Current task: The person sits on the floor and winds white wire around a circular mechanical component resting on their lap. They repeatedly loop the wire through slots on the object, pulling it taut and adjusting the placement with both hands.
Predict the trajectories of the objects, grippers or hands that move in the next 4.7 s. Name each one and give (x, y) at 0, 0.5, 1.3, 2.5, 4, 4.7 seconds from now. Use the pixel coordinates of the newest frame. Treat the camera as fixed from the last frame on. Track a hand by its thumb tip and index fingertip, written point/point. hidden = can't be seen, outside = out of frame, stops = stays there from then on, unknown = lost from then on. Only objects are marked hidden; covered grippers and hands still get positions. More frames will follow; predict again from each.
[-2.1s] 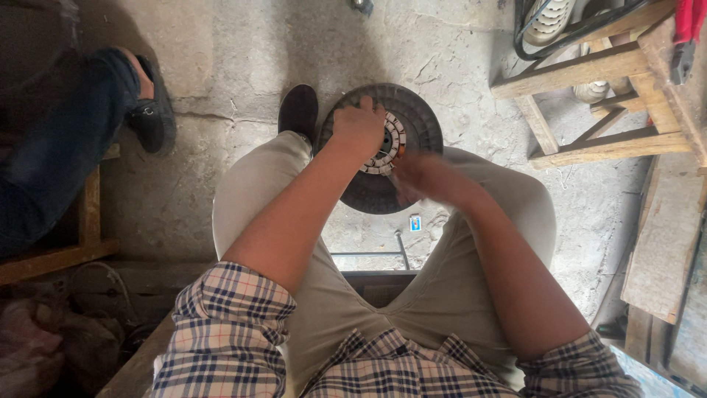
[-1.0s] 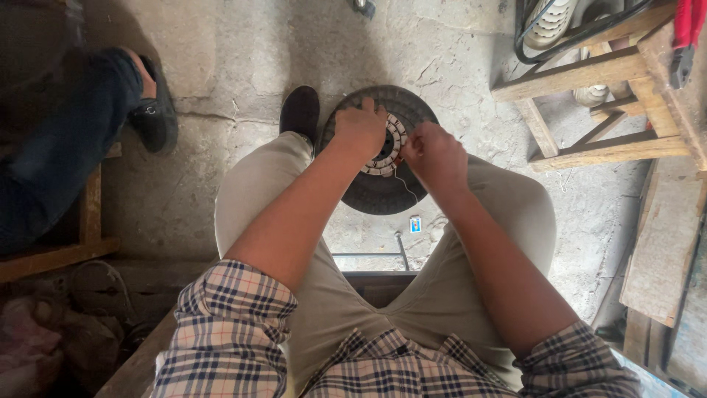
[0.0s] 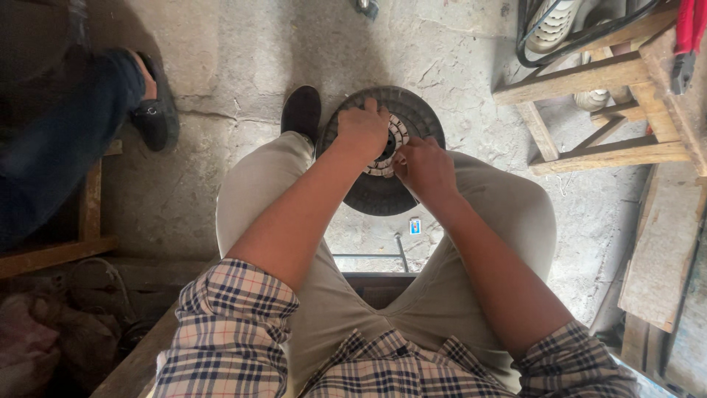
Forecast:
white wire: (399, 167) (398, 166) (406, 200) (403, 193) (392, 191) (393, 193)
right hand: (397, 166)/(401, 163) (403, 146)/(406, 169) (397, 169)/(400, 167) (393, 170)/(396, 166) (397, 174)/(398, 168) (396, 176)/(402, 170)

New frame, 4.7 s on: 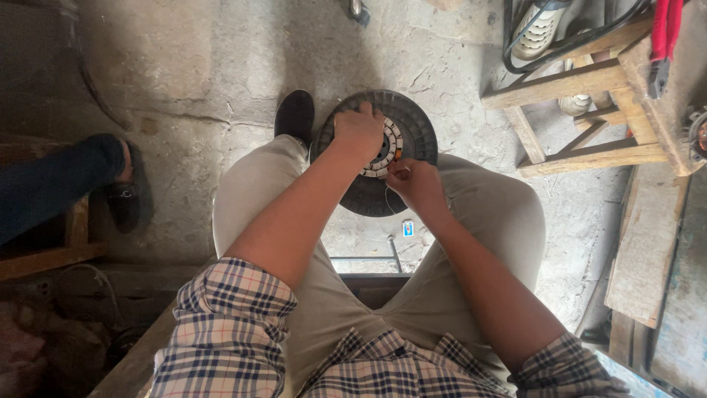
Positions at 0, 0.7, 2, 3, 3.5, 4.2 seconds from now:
white wire: (387, 193) (385, 197) (390, 188) (387, 197) (397, 169) (387, 191)
right hand: (390, 176)/(395, 171) (382, 175)/(387, 172) (393, 181)/(400, 176) (379, 173)/(390, 171) (423, 147)/(409, 167) (393, 189)/(396, 180)

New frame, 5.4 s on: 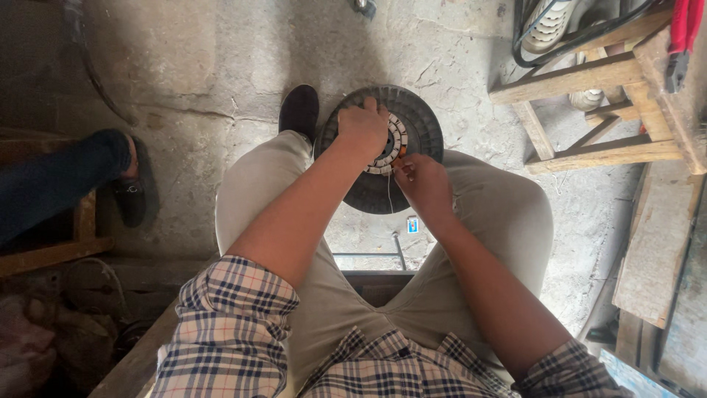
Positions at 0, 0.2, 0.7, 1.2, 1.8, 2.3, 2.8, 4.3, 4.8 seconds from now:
white wire: (389, 188) (389, 194) (389, 188) (387, 187) (417, 180) (398, 176) (392, 194) (386, 191) (388, 190)
left hand: (372, 143)/(377, 108) (371, 143)/(378, 106) (370, 142)/(377, 105) (365, 144)/(369, 114) (428, 103)/(430, 108) (390, 241)/(414, 250) (356, 158)/(357, 156) (372, 149)/(373, 150) (375, 152)/(378, 149)
right hand: (398, 171)/(402, 167) (388, 169)/(393, 168) (392, 171)/(403, 170) (398, 146)/(391, 160) (421, 149)/(412, 161) (407, 181)/(410, 177) (405, 186)/(406, 184) (390, 163)/(396, 164) (384, 162)/(388, 152)

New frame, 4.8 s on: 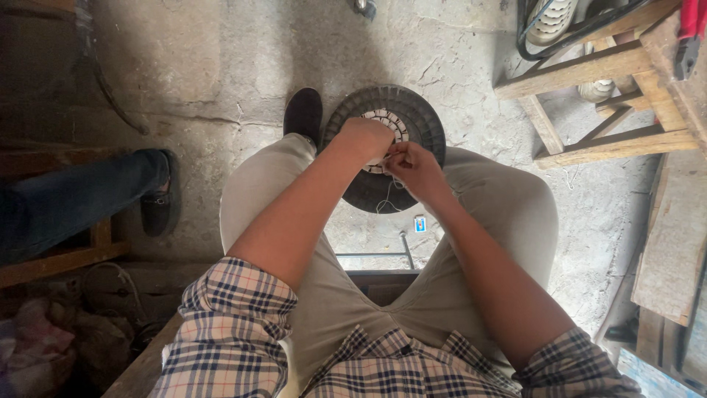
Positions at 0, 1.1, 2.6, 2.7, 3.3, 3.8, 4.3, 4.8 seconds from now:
white wire: (390, 190) (396, 179) (403, 192) (398, 191) (398, 187) (396, 183) (419, 193) (391, 186)
right hand: (385, 162)/(389, 152) (401, 191)/(402, 191) (386, 169)/(400, 164) (382, 175)/(394, 168) (383, 165)/(400, 155) (400, 139)/(390, 151) (407, 192)/(395, 195) (403, 194)/(408, 177)

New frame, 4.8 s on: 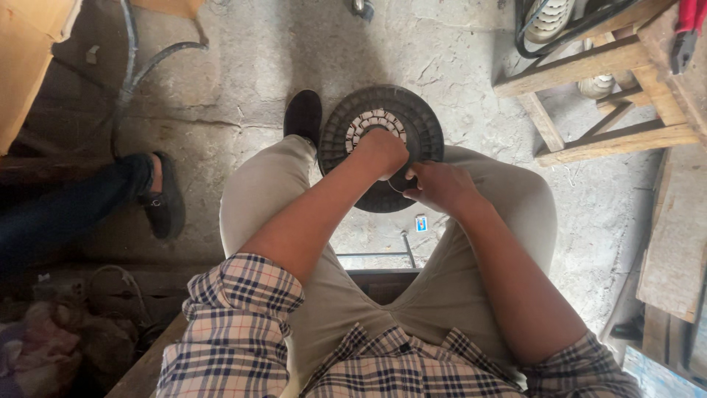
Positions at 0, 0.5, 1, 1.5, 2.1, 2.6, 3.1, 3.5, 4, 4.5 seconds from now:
white wire: (394, 188) (402, 186) (391, 170) (402, 184) (397, 190) (403, 188) (405, 188) (389, 174) (379, 193) (379, 189)
left hand: (381, 165)/(384, 161) (389, 156)/(388, 154) (388, 151)/(389, 147) (383, 152)/(385, 149) (386, 157)/(386, 159) (395, 146)/(394, 144) (379, 143)/(379, 143) (386, 162)/(386, 162) (383, 167)/(385, 165) (385, 140)/(386, 141)
right hand: (406, 195)/(411, 179) (403, 183)/(409, 170) (393, 174)/(397, 166) (421, 136)/(413, 151) (416, 229)/(409, 222) (404, 183)/(410, 172) (385, 166)/(386, 170) (407, 167)/(405, 193) (395, 225)/(394, 213) (389, 169)/(393, 167)

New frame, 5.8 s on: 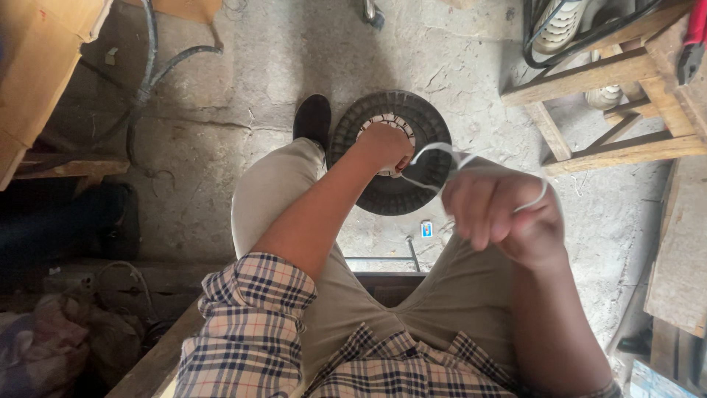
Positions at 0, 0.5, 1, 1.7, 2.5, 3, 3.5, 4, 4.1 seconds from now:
white wire: (440, 151) (380, 195) (379, 190) (413, 193) (397, 194) (399, 178) (412, 112) (402, 196) (403, 196)
left hand: (393, 170)/(395, 168) (388, 176)/(394, 167) (392, 146)/(395, 146) (390, 168)/(392, 165) (395, 158)/(394, 158) (396, 179)/(397, 172) (414, 43)/(410, 43) (411, 271)/(415, 270) (401, 268)/(403, 262)
right hand: (510, 215)/(481, 238) (415, 195)/(414, 187) (396, 172)/(399, 171) (515, 254)/(491, 275) (401, 181)/(403, 173) (397, 180)/(403, 171) (405, 171)/(412, 180) (436, 206)/(417, 201) (435, 195)/(430, 189)

